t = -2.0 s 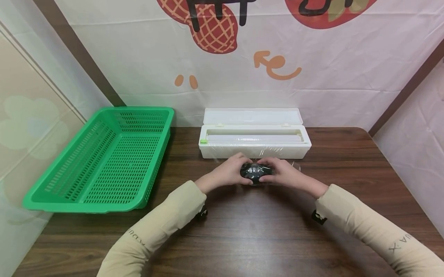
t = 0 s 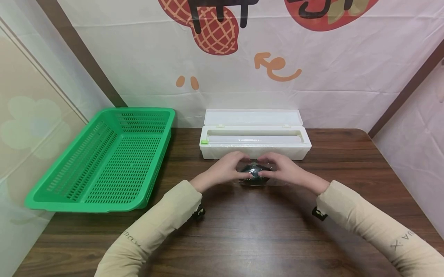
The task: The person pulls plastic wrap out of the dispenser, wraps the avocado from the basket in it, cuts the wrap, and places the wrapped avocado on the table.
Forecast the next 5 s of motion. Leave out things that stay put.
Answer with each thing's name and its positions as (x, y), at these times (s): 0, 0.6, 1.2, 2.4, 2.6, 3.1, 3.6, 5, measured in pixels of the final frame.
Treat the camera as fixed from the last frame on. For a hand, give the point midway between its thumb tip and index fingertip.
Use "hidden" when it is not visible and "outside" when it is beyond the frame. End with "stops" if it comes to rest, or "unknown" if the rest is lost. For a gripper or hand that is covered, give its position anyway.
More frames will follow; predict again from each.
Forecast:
clear plastic wrap sheet: (256, 164) (248, 169) stops
left hand: (242, 168) (234, 154) (217, 138) (203, 135) (202, 135) (202, 136) stops
right hand: (249, 167) (245, 157) (239, 145) (221, 130) (218, 131) (209, 135) (201, 139) (197, 142)

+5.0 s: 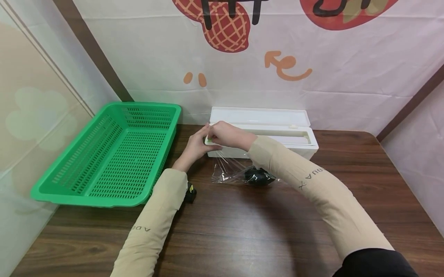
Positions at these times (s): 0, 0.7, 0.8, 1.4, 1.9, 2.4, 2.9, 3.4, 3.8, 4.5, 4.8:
green sliding cutter tab: (210, 141) (214, 142) (214, 141) (215, 141) (215, 141) (216, 140) (216, 141) (217, 141) (218, 141) (220, 141) (226, 141)
right hand: (203, 141) (207, 140) (207, 140) (207, 140) (206, 141) (207, 140) (208, 141) (208, 141) (209, 141) (211, 141) (216, 141)

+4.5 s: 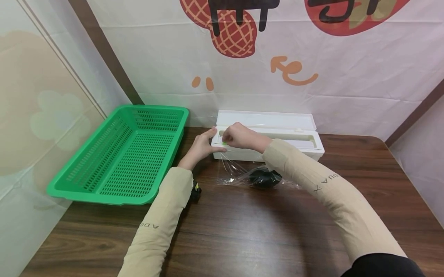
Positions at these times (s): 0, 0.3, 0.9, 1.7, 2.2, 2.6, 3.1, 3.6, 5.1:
green sliding cutter tab: (225, 143) (232, 144) (233, 144) (237, 144) (240, 145) (243, 145) (246, 145) (250, 145) (261, 145)
right hand: (216, 143) (222, 143) (224, 143) (228, 144) (231, 144) (235, 144) (237, 144) (241, 145) (253, 146)

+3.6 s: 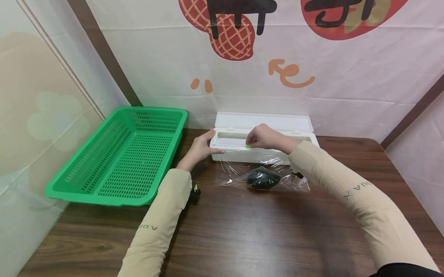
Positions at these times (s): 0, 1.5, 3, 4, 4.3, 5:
green sliding cutter tab: (248, 146) (260, 146) (271, 147) (281, 148) (284, 148) (289, 148)
right hand: (240, 146) (252, 147) (263, 148) (272, 148) (277, 148) (281, 149)

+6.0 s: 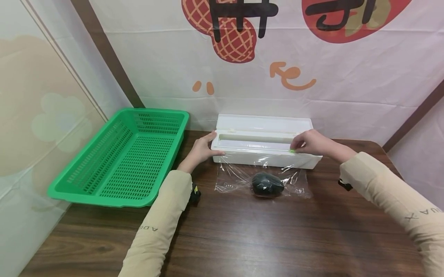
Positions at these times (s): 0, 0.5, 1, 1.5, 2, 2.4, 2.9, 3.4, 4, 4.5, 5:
green sliding cutter tab: (293, 151) (291, 151) (291, 151) (293, 151) (293, 151) (300, 152) (308, 152) (310, 152) (311, 153) (312, 153) (316, 153)
right hand: (284, 151) (283, 151) (283, 151) (284, 151) (284, 151) (290, 152) (299, 153) (301, 153) (302, 153) (303, 153) (306, 154)

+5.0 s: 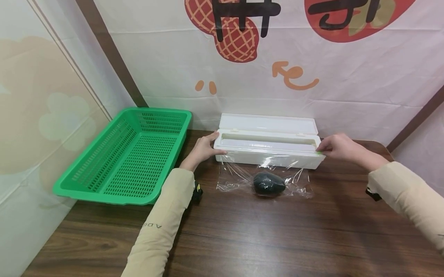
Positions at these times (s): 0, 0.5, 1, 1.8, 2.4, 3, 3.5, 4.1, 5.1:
left hand: (213, 142) (214, 142) (215, 142) (215, 142) (216, 144) (219, 150) (219, 152) (218, 159) (217, 173)
right hand: (308, 154) (311, 153) (307, 155) (298, 156) (299, 156) (303, 158) (304, 162) (306, 173) (302, 186)

